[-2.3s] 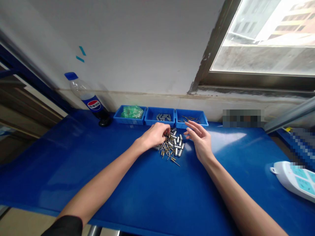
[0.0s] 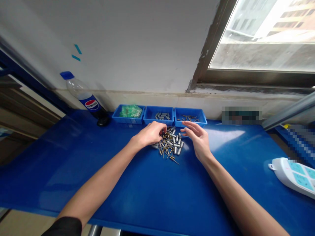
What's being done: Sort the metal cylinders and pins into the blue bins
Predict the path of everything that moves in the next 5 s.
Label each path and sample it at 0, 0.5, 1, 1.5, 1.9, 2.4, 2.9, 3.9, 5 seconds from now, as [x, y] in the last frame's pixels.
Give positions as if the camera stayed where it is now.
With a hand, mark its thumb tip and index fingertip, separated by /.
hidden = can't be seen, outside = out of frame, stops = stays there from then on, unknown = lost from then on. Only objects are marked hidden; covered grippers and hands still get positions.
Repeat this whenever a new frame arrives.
thin metal pin: hidden [164, 134] [176, 130] [179, 130] hidden hidden hidden hidden hidden
thin metal pin: hidden hidden hidden hidden hidden [167, 127] [174, 131] hidden hidden
left hand: [159, 137]/[166, 135] [159, 137]/[166, 133] [175, 131]/[175, 129] [170, 135]/[172, 128] [163, 138]/[168, 136] [167, 130]/[170, 126] [174, 132]/[174, 127] [160, 136]/[164, 134] [174, 132]/[175, 130]
right hand: [185, 128]/[184, 123] [185, 128]/[184, 125] [182, 130]/[179, 128] [181, 131]/[181, 128] [186, 127]/[186, 123] [185, 128]/[184, 125] [178, 134]/[176, 130] [183, 130]/[183, 124] [179, 134]/[178, 131]

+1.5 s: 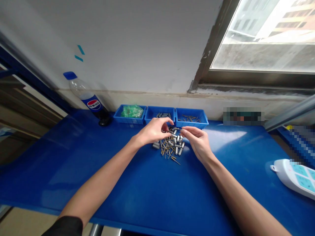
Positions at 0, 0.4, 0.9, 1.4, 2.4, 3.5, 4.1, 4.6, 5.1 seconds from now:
thin metal pin: hidden hidden [168, 127] [176, 131] hidden hidden hidden hidden hidden
thin metal pin: hidden hidden hidden hidden hidden hidden hidden [163, 136] [175, 128]
left hand: [171, 136]/[174, 129] [164, 138]/[169, 136] [168, 130]/[171, 127] [175, 132]/[175, 127] [161, 136]/[165, 134] [175, 132]/[176, 130] [150, 137]/[159, 137] [159, 137]/[166, 138] [173, 128]/[173, 127]
right hand: [183, 131]/[182, 128] [187, 128]/[187, 123] [187, 128]/[185, 125] [179, 134]/[177, 131] [185, 130]/[185, 124] [180, 134]/[179, 131] [185, 129]/[185, 121] [185, 129]/[184, 123] [181, 131]/[179, 127]

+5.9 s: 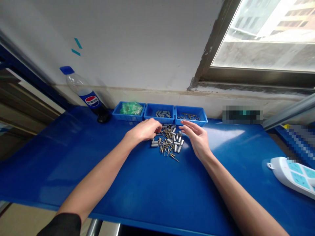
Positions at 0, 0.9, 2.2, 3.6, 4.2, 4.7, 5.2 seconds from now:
thin metal pin: hidden hidden hidden hidden hidden [162, 128] [174, 132]
left hand: [153, 134]/[159, 135] [171, 131]/[173, 131] [162, 133]/[165, 133] [145, 133]/[153, 133] [149, 135]/[152, 136] [159, 130]/[160, 131] [170, 132]/[170, 132]
right hand: [184, 126]/[183, 122] [177, 133]/[176, 130] [186, 126]/[184, 123] [186, 126]/[183, 123] [186, 126]/[184, 124] [185, 126]/[183, 125] [177, 134]/[176, 131]

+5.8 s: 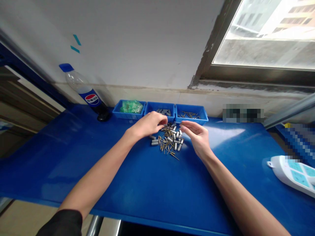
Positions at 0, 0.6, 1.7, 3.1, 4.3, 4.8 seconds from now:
left hand: [163, 127]/[166, 128] [156, 129]/[158, 130] [167, 122]/[169, 121] [165, 129]/[169, 129] [161, 130]/[165, 131] [161, 130]/[165, 131]
right hand: [181, 128]/[181, 123] [184, 126]/[183, 122] [178, 131]/[176, 127] [179, 130]/[177, 127] [186, 125]/[185, 120] [185, 126]/[184, 122]

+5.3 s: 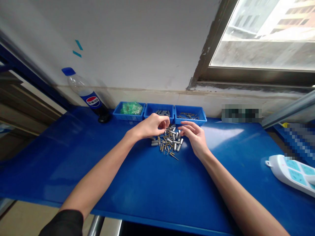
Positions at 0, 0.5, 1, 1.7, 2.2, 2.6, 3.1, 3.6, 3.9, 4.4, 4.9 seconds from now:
thin metal pin: [166, 128] [178, 124] hidden hidden hidden hidden hidden hidden hidden hidden hidden
thin metal pin: hidden hidden hidden hidden hidden [170, 124] [175, 130] hidden hidden hidden hidden
thin metal pin: hidden hidden hidden hidden hidden hidden hidden hidden [166, 127] [173, 124] [175, 127]
left hand: [164, 130]/[168, 129] [166, 130]/[169, 130] [161, 130]/[163, 133] [170, 130]/[169, 131] [164, 131]/[167, 132] [169, 125]/[170, 125] [172, 131]/[173, 129] [162, 132]/[167, 132] [164, 128]/[171, 127] [174, 123]/[175, 119] [176, 125]/[175, 121]
right hand: [182, 127]/[181, 123] [181, 127]/[181, 123] [184, 126]/[185, 118] [178, 130]/[177, 128] [184, 126]/[185, 119] [182, 126]/[181, 123] [178, 130]/[177, 128] [185, 125]/[185, 121] [184, 125]/[184, 123] [177, 131]/[176, 126] [177, 131]/[176, 129]

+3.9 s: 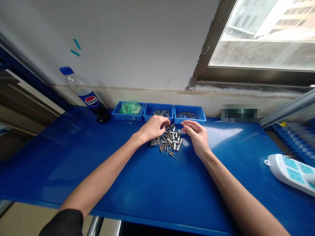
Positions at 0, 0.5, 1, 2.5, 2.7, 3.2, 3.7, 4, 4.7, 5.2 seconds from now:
thin metal pin: [166, 127] [173, 124] [174, 127] hidden hidden hidden hidden hidden hidden hidden
thin metal pin: hidden hidden hidden hidden [165, 130] [174, 126] [176, 129] hidden hidden hidden
thin metal pin: hidden hidden hidden hidden hidden hidden hidden hidden [167, 126] [176, 127]
left hand: [163, 128]/[170, 127] [174, 123]/[174, 119] [176, 125]/[174, 121] [162, 133]/[165, 134] [162, 132]/[166, 132] [172, 129]/[174, 126] [171, 130]/[173, 127] [164, 133]/[166, 133] [165, 126]/[166, 128] [174, 127]/[172, 129]
right hand: [184, 125]/[184, 123] [176, 131]/[175, 125] [176, 131]/[176, 129] [183, 126]/[183, 122] [183, 126]/[183, 122] [180, 127]/[178, 124] [178, 129]/[177, 128] [184, 125]/[185, 117] [184, 125]/[183, 120] [179, 129]/[178, 126]

